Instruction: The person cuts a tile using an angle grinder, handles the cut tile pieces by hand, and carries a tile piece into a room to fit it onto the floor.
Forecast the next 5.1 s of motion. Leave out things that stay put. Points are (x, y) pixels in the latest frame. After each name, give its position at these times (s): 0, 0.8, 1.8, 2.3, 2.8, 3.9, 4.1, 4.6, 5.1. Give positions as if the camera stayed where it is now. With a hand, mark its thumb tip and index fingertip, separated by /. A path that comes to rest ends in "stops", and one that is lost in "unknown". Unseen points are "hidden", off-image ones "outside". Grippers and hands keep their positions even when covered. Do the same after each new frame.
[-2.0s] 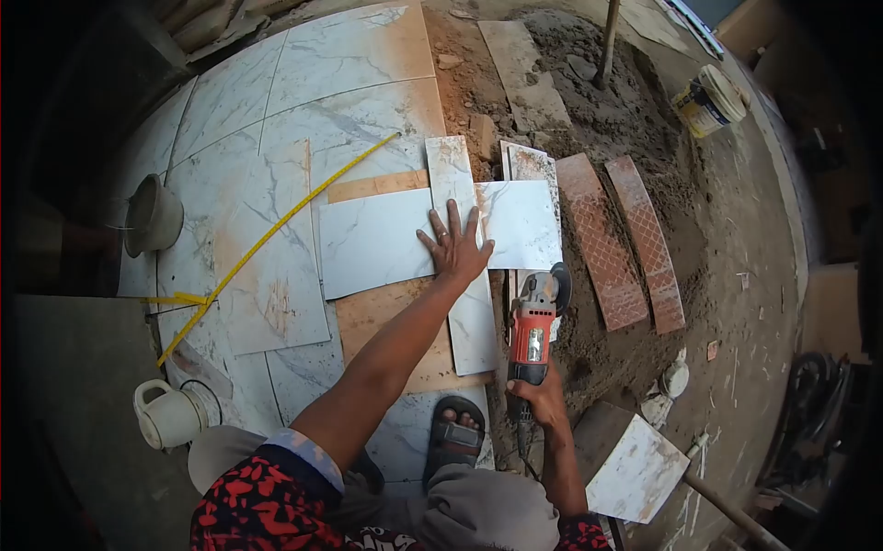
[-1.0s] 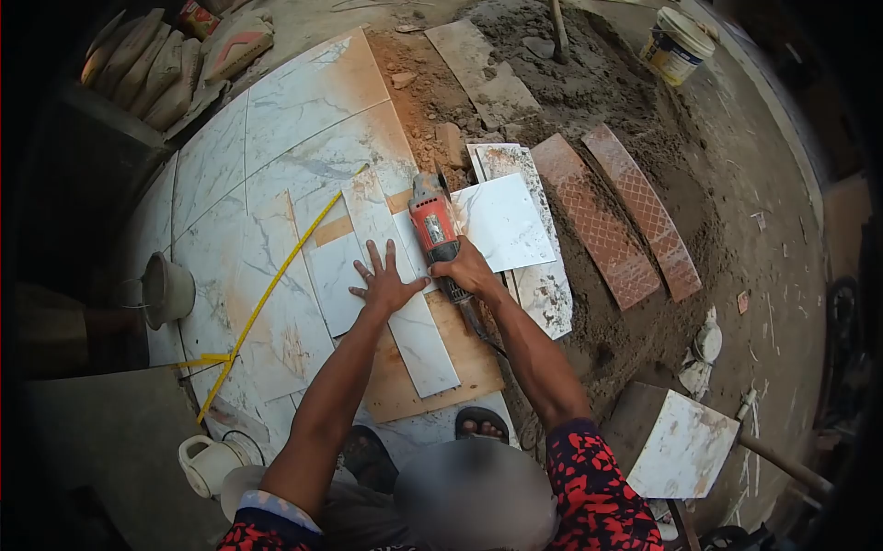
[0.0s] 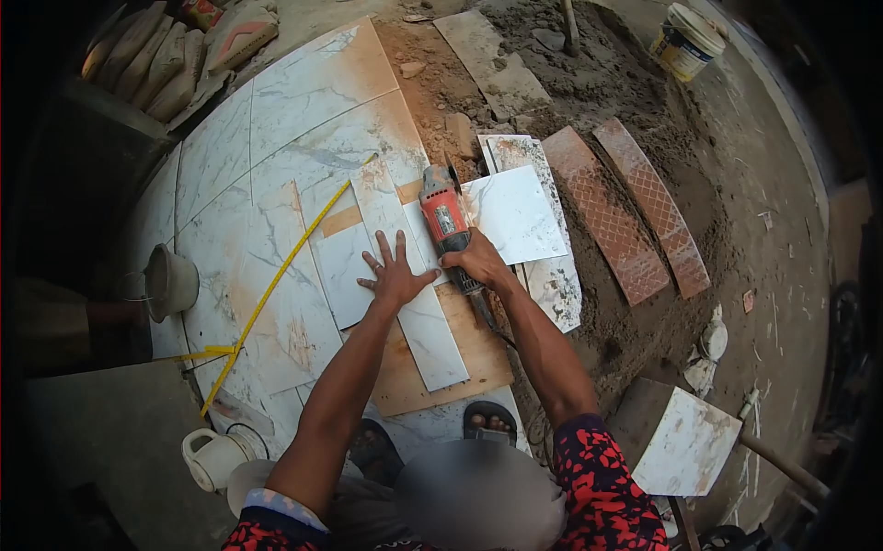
right hand: (446, 262)/(460, 244) (444, 256)/(453, 246) (445, 259)/(451, 248) (445, 261)/(451, 249) (448, 267)/(455, 256) (444, 267)/(449, 260) stops

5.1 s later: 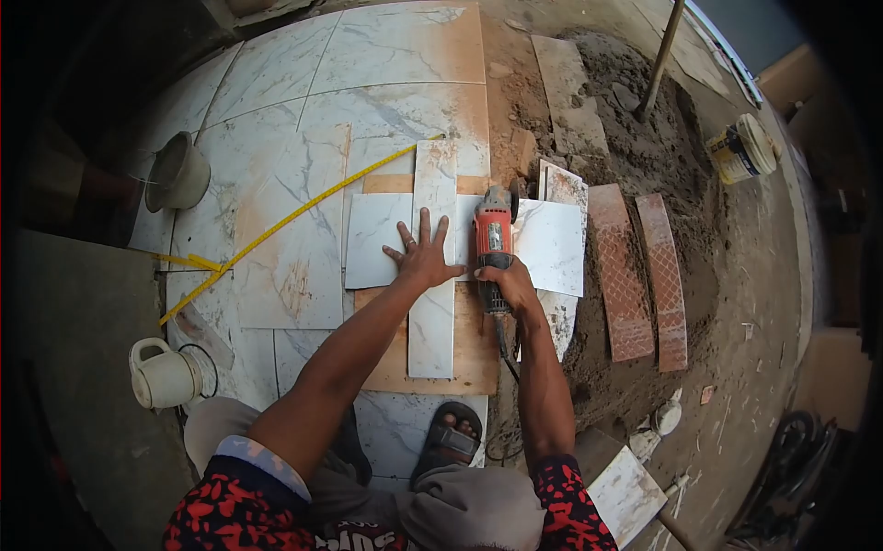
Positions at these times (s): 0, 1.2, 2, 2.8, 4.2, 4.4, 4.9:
red angle grinder: (494, 238) (494, 247) (493, 250) (493, 253) (494, 258) stops
right hand: (482, 277)/(487, 266) (481, 286)/(488, 272) (482, 289)/(488, 277) (480, 293)/(488, 278) (481, 298)/(488, 284) stops

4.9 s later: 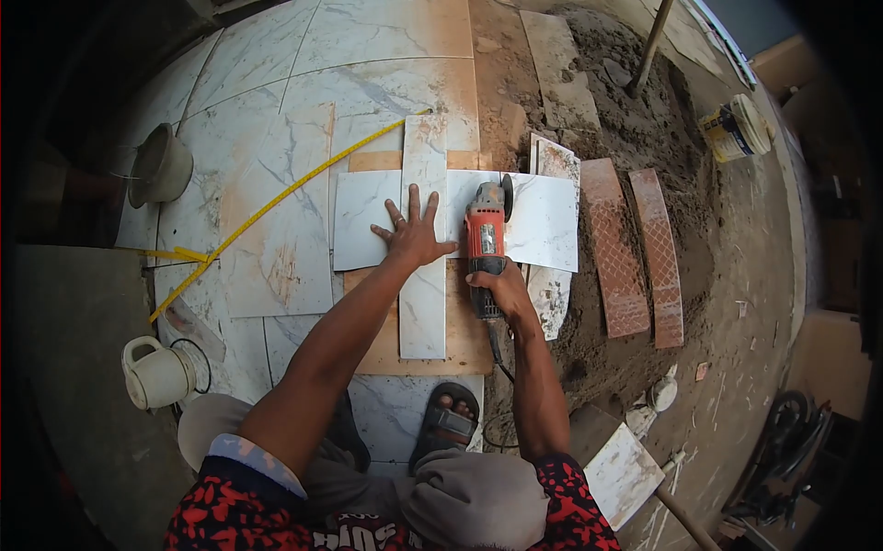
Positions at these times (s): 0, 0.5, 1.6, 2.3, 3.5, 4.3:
red angle grinder: (486, 238) (487, 241) (488, 247) (488, 249) (486, 256) (487, 261)
right hand: (474, 282)/(480, 267) (474, 284)/(479, 270) (474, 292)/(480, 275) (474, 295)/(483, 278) (473, 301)/(481, 278) (473, 304)/(481, 284)

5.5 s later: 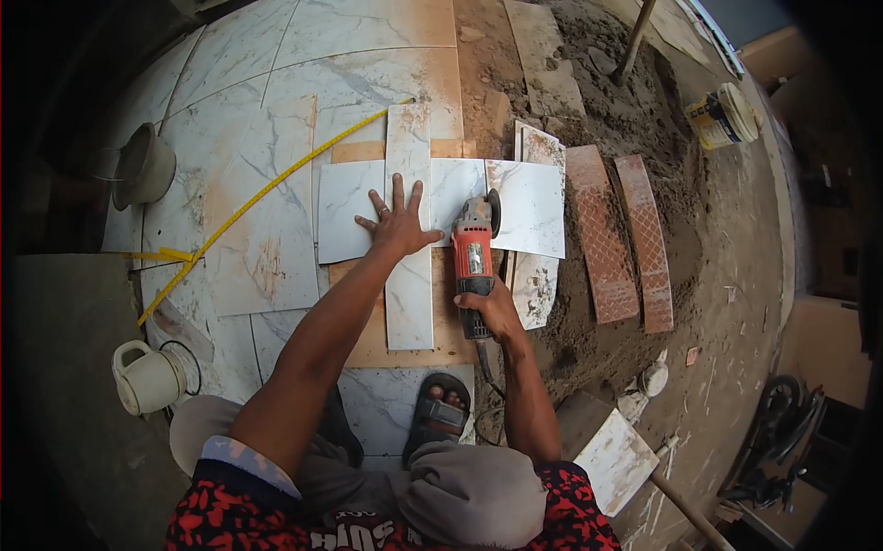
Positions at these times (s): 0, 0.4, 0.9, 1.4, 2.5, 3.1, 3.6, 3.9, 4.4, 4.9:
red angle grinder: (473, 256) (473, 258) (473, 260) (472, 262) (471, 266) (470, 268) (472, 274) (484, 294) (542, 334) (549, 367)
right hand: (461, 299)/(469, 280) (460, 302)/(469, 282) (460, 305)/(469, 284) (460, 306)/(469, 285) (460, 309)/(469, 288) (460, 312)/(469, 293) (460, 318)/(470, 294) (471, 335)/(480, 312) (519, 367)/(526, 343) (517, 396)/(528, 374)

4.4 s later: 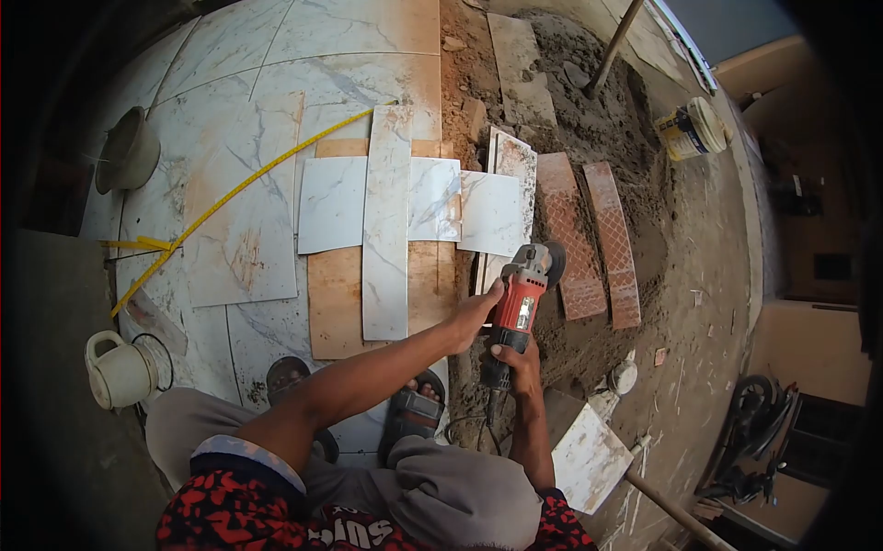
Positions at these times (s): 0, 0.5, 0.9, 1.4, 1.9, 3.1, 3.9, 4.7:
red angle grinder: (520, 306) (526, 345) (592, 434) (581, 465) stops
long narrow marble tile strip: (386, 222) (386, 222) (386, 222) (386, 222) (386, 222) (458, 247) (496, 279) (496, 271)
wide white marble tile: (378, 202) (378, 202) (378, 202) (378, 202) (378, 202) (372, 205) (382, 217) (402, 264)
left hand: (497, 279)/(510, 299) (514, 325)/(526, 340) (466, 270)/(461, 259) (354, 276)/(359, 264) (349, 276)/(345, 265) (358, 207)/(378, 151) (370, 228)/(376, 165) (351, 338)/(367, 288)
right hand: (496, 349)/(501, 329) (494, 380)/(503, 361) (563, 444)/(582, 451) (556, 463)/(569, 481) (559, 459)/(575, 477) (474, 303)/(470, 317) (496, 333)/(492, 342) (498, 342)/(495, 347)

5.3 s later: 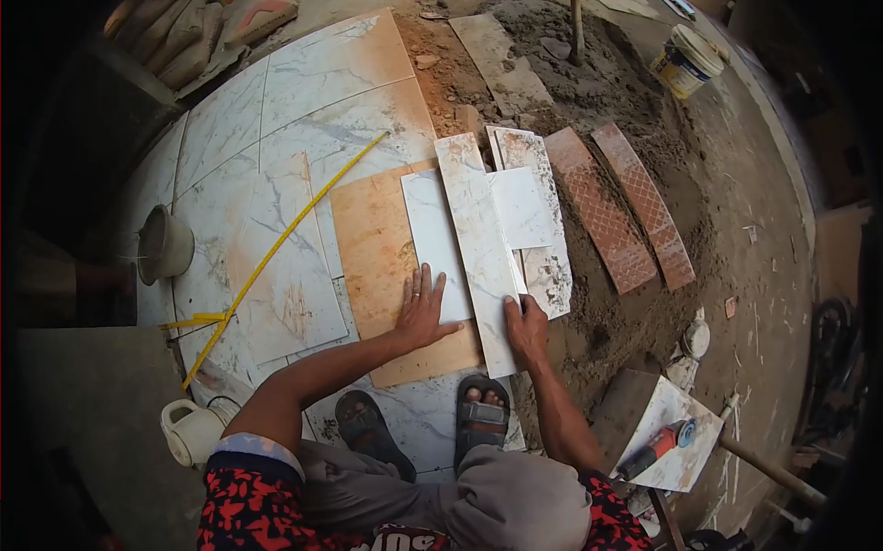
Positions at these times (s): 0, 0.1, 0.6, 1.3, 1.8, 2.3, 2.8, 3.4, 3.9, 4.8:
left hand: (459, 323)/(439, 273) (452, 314)/(434, 267) (453, 266)/(447, 216) (456, 263)/(451, 215) stops
right hand: (510, 299)/(517, 300) (503, 294)/(511, 292) (512, 329)/(526, 311) (509, 324)/(513, 313) stops

